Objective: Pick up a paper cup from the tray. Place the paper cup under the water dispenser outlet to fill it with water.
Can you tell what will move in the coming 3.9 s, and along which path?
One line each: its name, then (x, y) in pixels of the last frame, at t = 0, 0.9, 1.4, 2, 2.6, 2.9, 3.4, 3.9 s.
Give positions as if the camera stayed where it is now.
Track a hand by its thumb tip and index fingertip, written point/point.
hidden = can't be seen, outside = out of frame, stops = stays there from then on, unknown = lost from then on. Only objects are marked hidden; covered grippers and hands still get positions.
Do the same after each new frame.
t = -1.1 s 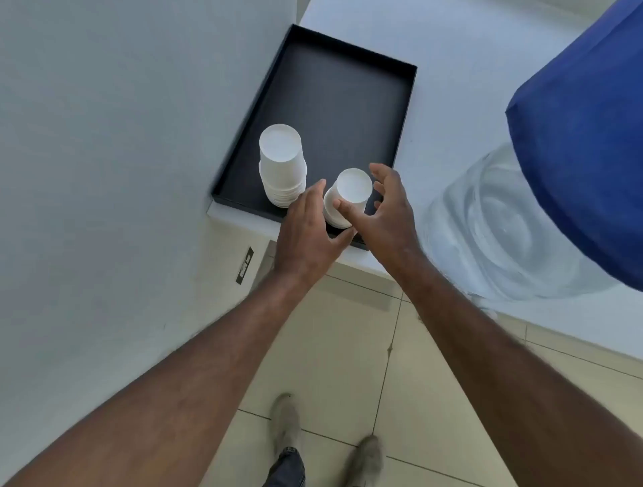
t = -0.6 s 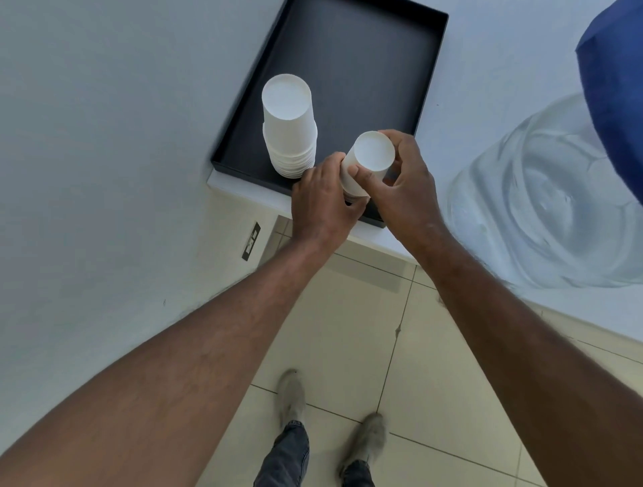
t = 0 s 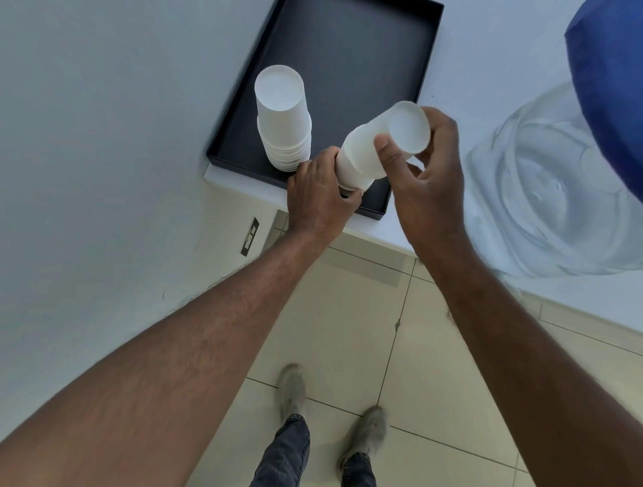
white paper cup: (392, 137) (506, 398) (477, 322) (489, 299) (485, 298) stops
left hand: (361, 190)/(339, 155) (457, 346)/(459, 307) (496, 332)/(514, 294) (510, 313)/(515, 288) (528, 293)/(521, 289) (534, 289)/(514, 294) (534, 290)/(521, 290) (532, 290)/(528, 290)
right hand: (389, 140)/(418, 119) (509, 417)/(509, 385) (458, 340)/(485, 318) (462, 309)/(493, 290) (461, 312)/(491, 291) (462, 314)/(492, 290) stops

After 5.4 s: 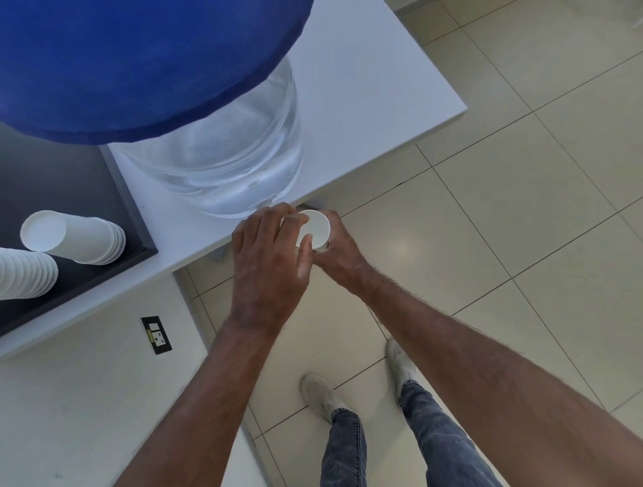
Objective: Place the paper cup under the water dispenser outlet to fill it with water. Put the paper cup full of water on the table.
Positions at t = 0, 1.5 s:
white paper cup: (313, 231) (397, 66)
left hand: (306, 241)/(299, 219) (357, 105)/(326, 75)
right hand: (305, 252)/(315, 218) (389, 89)/(402, 52)

